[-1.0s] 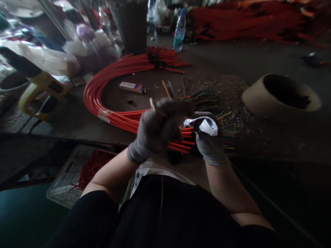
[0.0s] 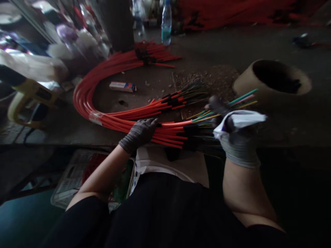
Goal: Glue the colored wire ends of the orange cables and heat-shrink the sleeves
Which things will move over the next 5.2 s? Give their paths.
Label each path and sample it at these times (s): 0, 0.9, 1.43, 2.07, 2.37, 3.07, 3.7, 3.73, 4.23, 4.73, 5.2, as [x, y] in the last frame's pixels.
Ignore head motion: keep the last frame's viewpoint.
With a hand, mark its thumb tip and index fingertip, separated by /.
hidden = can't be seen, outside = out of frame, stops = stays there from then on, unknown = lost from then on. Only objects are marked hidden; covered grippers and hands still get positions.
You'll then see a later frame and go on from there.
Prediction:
white glue tube: [203, 131] [224, 107] [258, 104] [209, 116] [183, 126] [186, 102] [187, 116] [189, 119] [188, 137] [266, 101] [320, 112]
orange cable with colored wire ends: hidden [176, 104] [167, 112] [171, 123] [156, 125] [152, 116] [155, 123] [156, 126] [170, 134] [180, 116] hidden
left hand: [155, 125]/[160, 120] [194, 108]/[192, 97] [200, 103]/[204, 96] [162, 107]/[166, 98] [134, 117]/[159, 97] [157, 73]/[161, 81] [164, 117]/[171, 108] [173, 133]/[181, 122] [209, 190]/[201, 176] [166, 121]/[169, 116] [182, 116]/[183, 112]

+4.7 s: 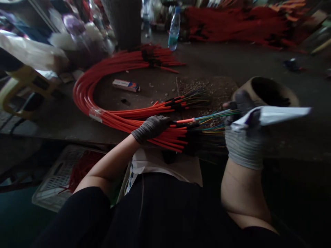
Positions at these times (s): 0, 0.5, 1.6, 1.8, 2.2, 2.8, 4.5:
white glue tube: [269, 116] [312, 130] [258, 129] [244, 110] [187, 129] [197, 106] [264, 123]
orange cable with colored wire ends: hidden [172, 114] [194, 96] [176, 110] [163, 124] [160, 116] [178, 119]
left hand: [168, 124]/[171, 120] [184, 121]/[184, 117] [217, 90]/[216, 89] [203, 108]/[200, 87] [140, 112]/[171, 93] [168, 69]/[172, 78] [158, 118]/[162, 116]
right hand: [238, 114]/[219, 120] [282, 124]/[269, 116] [251, 112]/[224, 115] [233, 104]/[216, 113] [176, 123]/[172, 122] [182, 100]/[180, 101] [248, 111]/[231, 108]

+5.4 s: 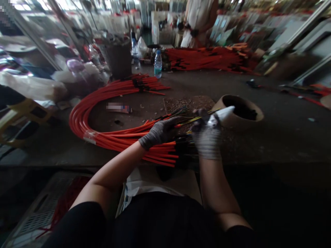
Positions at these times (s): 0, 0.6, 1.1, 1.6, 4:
white glue tube: [221, 115] [222, 125] [198, 137] [176, 147] [239, 127]
orange cable with colored wire ends: [173, 127] [172, 129] [169, 124] hidden [168, 136]
left hand: [178, 127]/[181, 120] [183, 123]/[184, 120] [193, 118]/[189, 115] unknown
right hand: [219, 111]/[205, 116] [219, 120]/[208, 118] unknown

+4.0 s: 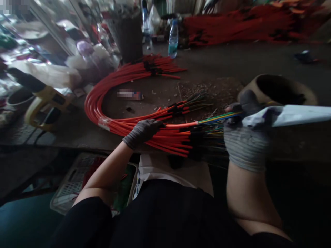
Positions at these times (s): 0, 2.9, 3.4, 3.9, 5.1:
white glue tube: [284, 116] [231, 104] [231, 99] [231, 94] [200, 123]
orange cable with colored wire ends: hidden [183, 91] [190, 94] [187, 90] [170, 114]
left hand: [158, 127]/[162, 123] [201, 74]/[200, 86] [210, 81]/[198, 94] [208, 84]/[202, 83] [151, 107]/[178, 91]
right hand: [248, 110]/[237, 104] [224, 99]/[213, 90] unknown

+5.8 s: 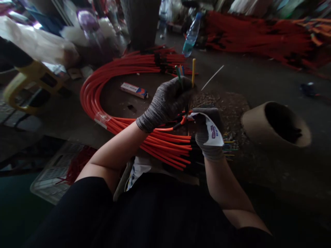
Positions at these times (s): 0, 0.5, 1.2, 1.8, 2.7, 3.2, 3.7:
white glue tube: [212, 130] [212, 144] [213, 162] [282, 155] [288, 121] [282, 135] hidden
orange cable with colored wire ends: [181, 123] [182, 125] [181, 140] [194, 135] hidden hidden hidden
orange cable with colored wire ends: hidden hidden hidden hidden [194, 117] [192, 109] [172, 135]
left hand: [204, 90]/[193, 93] [190, 109]/[188, 107] [215, 206]/[213, 182] [183, 135]/[186, 134] [207, 122]/[206, 121] [212, 110]/[205, 107] [175, 119]/[180, 106]

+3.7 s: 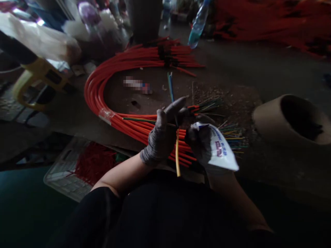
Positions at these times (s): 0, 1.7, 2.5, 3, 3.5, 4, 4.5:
white glue tube: hidden [205, 104] [210, 154] [215, 153] [304, 133] [296, 126] [294, 124]
orange cable with colored wire ends: [177, 131] [165, 118] [173, 132] [178, 133] [183, 120] [187, 121] [190, 120]
left hand: [181, 114]/[186, 100] [163, 63]/[171, 71] [208, 195]/[217, 189] [208, 192]/[214, 184] [148, 124]/[155, 121] [164, 125]/[164, 123] [171, 122]/[168, 119]

